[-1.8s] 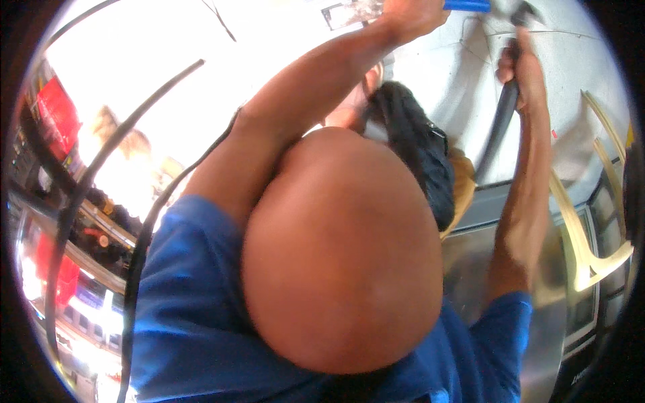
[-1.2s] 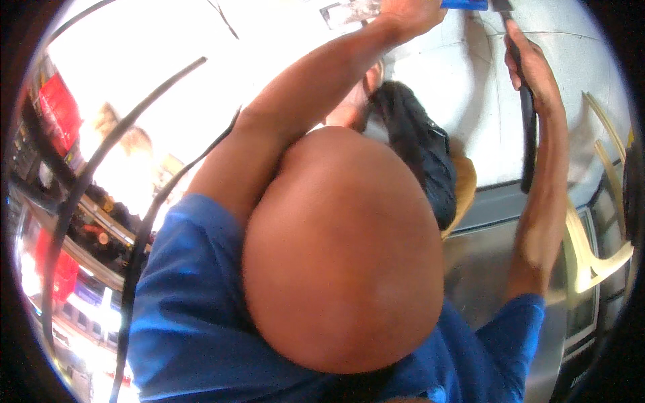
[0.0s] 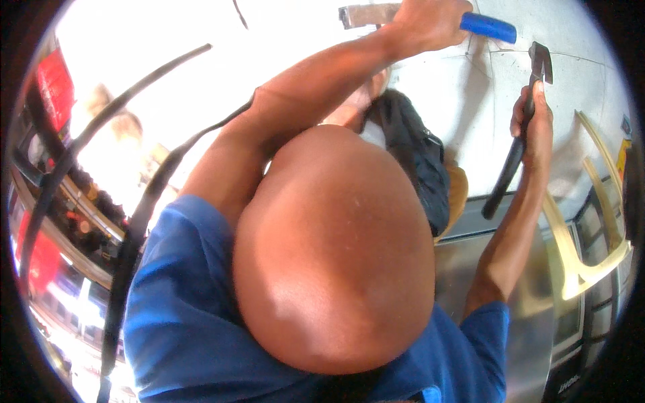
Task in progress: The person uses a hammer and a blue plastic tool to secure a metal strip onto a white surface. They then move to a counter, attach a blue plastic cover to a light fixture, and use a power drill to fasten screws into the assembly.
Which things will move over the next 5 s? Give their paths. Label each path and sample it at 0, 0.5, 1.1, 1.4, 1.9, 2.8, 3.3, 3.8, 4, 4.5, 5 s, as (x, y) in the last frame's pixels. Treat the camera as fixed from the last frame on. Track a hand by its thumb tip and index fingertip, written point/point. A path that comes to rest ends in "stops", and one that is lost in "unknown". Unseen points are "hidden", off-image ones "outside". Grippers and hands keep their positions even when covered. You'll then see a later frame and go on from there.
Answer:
black claw hammer: (525, 131) (524, 122) (511, 116) (523, 113) (534, 101) (512, 116) (513, 128) (525, 167) (531, 168) (546, 172) (525, 144)
blue-handled metal chisel: (428, 18) (426, 12) (422, 14) (421, 11) (410, 6) (405, 26) (367, 7) outside outside (317, 2) (284, 44)
left hand: (461, 22)/(462, 17) (458, 13)/(460, 9) (456, 12)/(454, 7) (454, 9)/(452, 6) outside (434, 25)/(423, 19) outside outside outside outside (274, 45)/(286, 43)
right hand: (537, 81)/(520, 100) (541, 74)/(522, 92) (530, 61)/(513, 80) (535, 58)/(523, 76) (543, 38)/(528, 59) (511, 61)/(505, 85) (506, 57)/(499, 79) (508, 35)/(499, 34) outside/(457, 15) (422, 44)/(433, 44) (519, 82)/(513, 90)

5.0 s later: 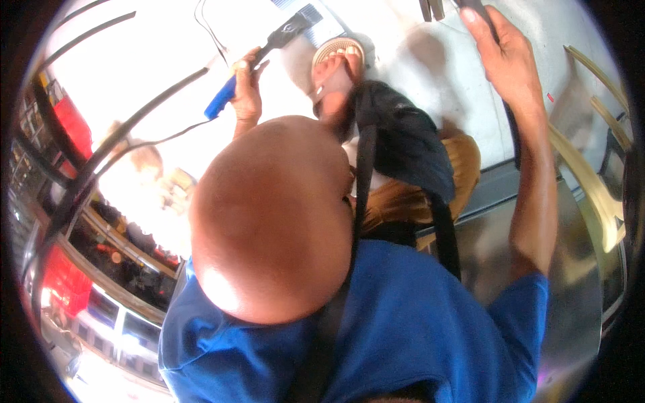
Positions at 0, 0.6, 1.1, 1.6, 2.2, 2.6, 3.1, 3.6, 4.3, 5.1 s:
black claw hammer: (504, 81) (481, 86) (480, 74) (474, 29) (483, 28) (491, 41) (489, 28) (490, 41) (490, 59) (474, 70)
blue-handled metal chisel: (256, 60) (300, 21) (316, 10) outside outside outside (312, 8) (304, 15) (302, 11) (270, 0)
left hand: (246, 64)/(258, 60) outside outside outside outside outside outside outside outside (283, 27)/(285, 17)
right hand: (466, 15)/(472, 30) (460, 22)/(458, 41) (465, 8)/(461, 28) outside outside outside outside outside outside/(455, 4) (455, 38)/(470, 48)

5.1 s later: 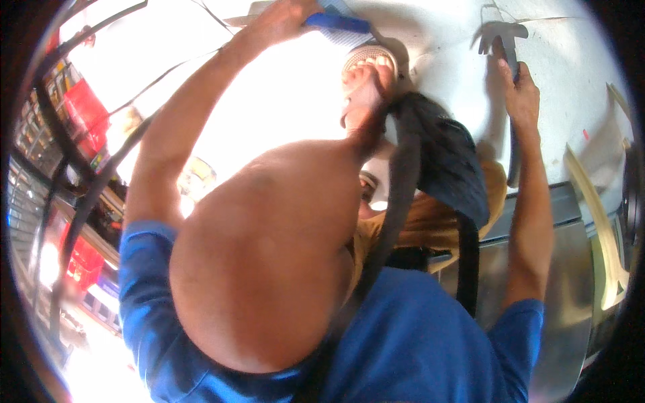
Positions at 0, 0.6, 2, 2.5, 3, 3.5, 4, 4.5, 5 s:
black claw hammer: (514, 96) (506, 96) (485, 97) stops
blue-handled metal chisel: (297, 19) hidden outside outside stops
grey corrugated plastic strip: (343, 25) (343, 25) outside (553, 32) (547, 38) (563, 48) hidden hidden hidden
left hand: (314, 25)/(316, 14) outside outside (331, 25)/(288, 8) outside outside (580, 261)/(602, 135) unknown
right hand: (499, 60)/(512, 70) (497, 73)/(509, 76) outside (531, 69)/(557, 66) (523, 79)/(548, 78) (543, 97)/(557, 85) (494, 188)/(556, 169) unknown

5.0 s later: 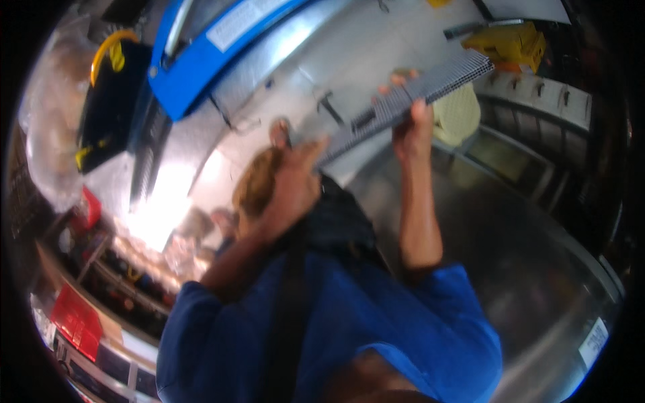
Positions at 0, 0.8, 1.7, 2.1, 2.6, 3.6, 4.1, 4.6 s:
grey corrugated plastic strip: (408, 104) (323, 85) (280, 42) (277, 34) (286, 34) (272, 38) (287, 46) outside
blue impulse heat sealer: (227, 45) (227, 45) (227, 45) (227, 45) (227, 45) (262, 17) (254, 33) hidden
left hand: (316, 173)/(327, 140) (347, 110)/(196, 52) (224, 125)/(185, 125) (212, 107)/(192, 116) (214, 101)/(171, 95) (225, 78)/(166, 91) (231, 47)/(222, 65) unknown
right hand: (413, 106)/(412, 82) (402, 30)/(350, 47) outside/(346, 4) outside outside/(333, 3) (295, 27)/outside (310, 28)/outside unknown

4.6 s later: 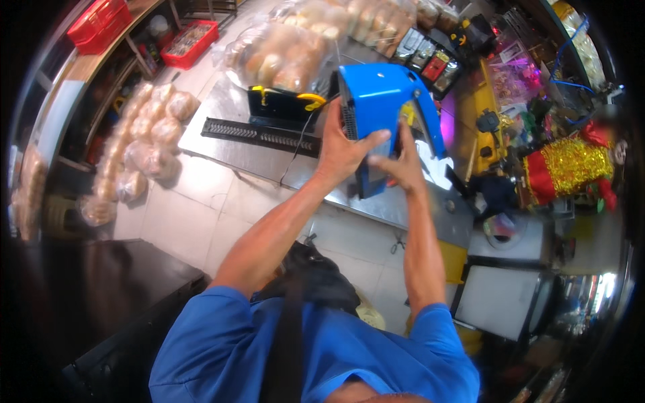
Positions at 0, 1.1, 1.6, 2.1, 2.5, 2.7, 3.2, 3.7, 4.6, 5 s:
grey corrugated plastic strip: (353, 136) (392, 134) (406, 133) (406, 133) (403, 131) (407, 131) (404, 124) (405, 125) (411, 129) (416, 135)
blue impulse heat sealer: (381, 121) (424, 131) (435, 130) (433, 131) (430, 128) (432, 130) (428, 124) (433, 127) (441, 129) (444, 134)
left hand: (388, 135)/(362, 99) (401, 158)/(391, 117) (417, 160)/(400, 114) (412, 159)/(400, 112) (413, 152)/(402, 110) (415, 149)/(406, 112) (411, 140)/(399, 111) (412, 143)/(398, 112) (422, 152)/(402, 112) (431, 164)/(405, 118)
right hand: (368, 159)/(392, 112) (421, 155)/(426, 132) (432, 154)/(432, 132) (430, 156)/(432, 132) (431, 154)/(433, 128) (431, 153)/(433, 130) (425, 146)/(430, 124) (428, 148)/(435, 126) (434, 151)/(437, 130) (430, 152)/(438, 138)

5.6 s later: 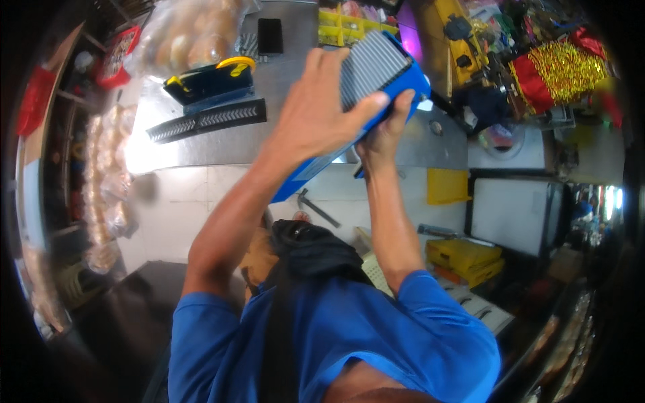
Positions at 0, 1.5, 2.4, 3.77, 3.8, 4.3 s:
grey corrugated plastic strip: (365, 76) (344, 269) (334, 214) (379, 227) (379, 226) (385, 208)
blue impulse heat sealer: (358, 126) (350, 239) (312, 197) (357, 216) (357, 215) (360, 200)
left hand: (382, 99)/(339, 50) (335, 273)/(329, 224) (361, 175)/(358, 171) (388, 214)/(377, 166) (389, 212)/(377, 165) (387, 174)/(375, 169)
right hand: (414, 88)/(379, 66) (419, 250)/(389, 206) (410, 131)/(401, 126) (405, 136)/(412, 131) (406, 136)/(411, 132) (403, 141)/(408, 138)

